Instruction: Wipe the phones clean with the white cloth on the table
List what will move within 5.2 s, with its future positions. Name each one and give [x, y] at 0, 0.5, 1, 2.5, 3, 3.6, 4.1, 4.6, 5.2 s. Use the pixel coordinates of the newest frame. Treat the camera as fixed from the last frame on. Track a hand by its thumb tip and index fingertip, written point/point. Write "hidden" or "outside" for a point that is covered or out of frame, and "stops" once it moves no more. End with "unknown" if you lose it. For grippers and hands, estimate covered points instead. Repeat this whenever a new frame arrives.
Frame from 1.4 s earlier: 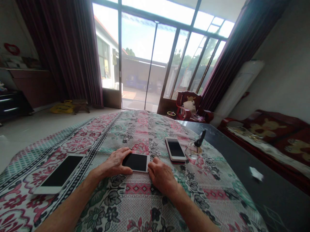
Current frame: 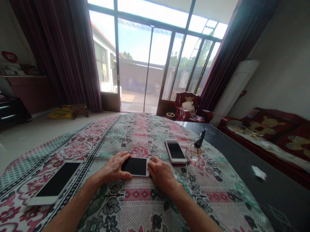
small white cloth: hidden hidden [148, 153] [140, 167] [149, 162] [151, 158] [147, 158] [136, 162] [140, 160]
right hand: [149, 167]/[150, 171] [148, 170]/[150, 175] [147, 158]/[149, 162] [141, 167]/[142, 171] [148, 170]/[151, 175] [151, 165]/[153, 170] [144, 162]/[146, 166] [137, 164]/[137, 166] [142, 160]/[142, 164]

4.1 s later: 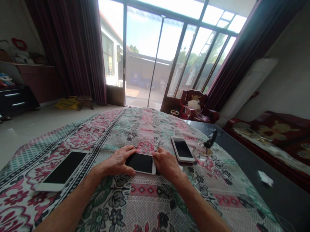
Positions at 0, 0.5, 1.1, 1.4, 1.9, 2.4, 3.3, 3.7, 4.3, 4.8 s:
small white cloth: [154, 153] [142, 157] [146, 155] [149, 155] [151, 155] hidden hidden hidden hidden hidden
right hand: [151, 157]/[152, 161] [143, 158]/[143, 161] [148, 155]/[148, 159] [152, 155]/[150, 156] [153, 155]/[152, 159] [155, 154]/[155, 157] [156, 155]/[156, 159] [156, 155]/[156, 160] stops

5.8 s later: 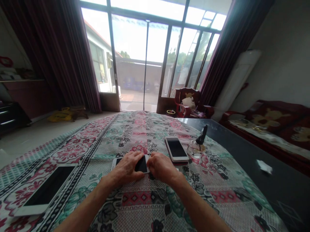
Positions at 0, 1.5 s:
white smartphone with black screen: [137, 164] [130, 153]
left hand: [141, 174]/[146, 158] [133, 158]/[134, 144]
right hand: [151, 165]/[149, 170] [149, 151]/[146, 148]

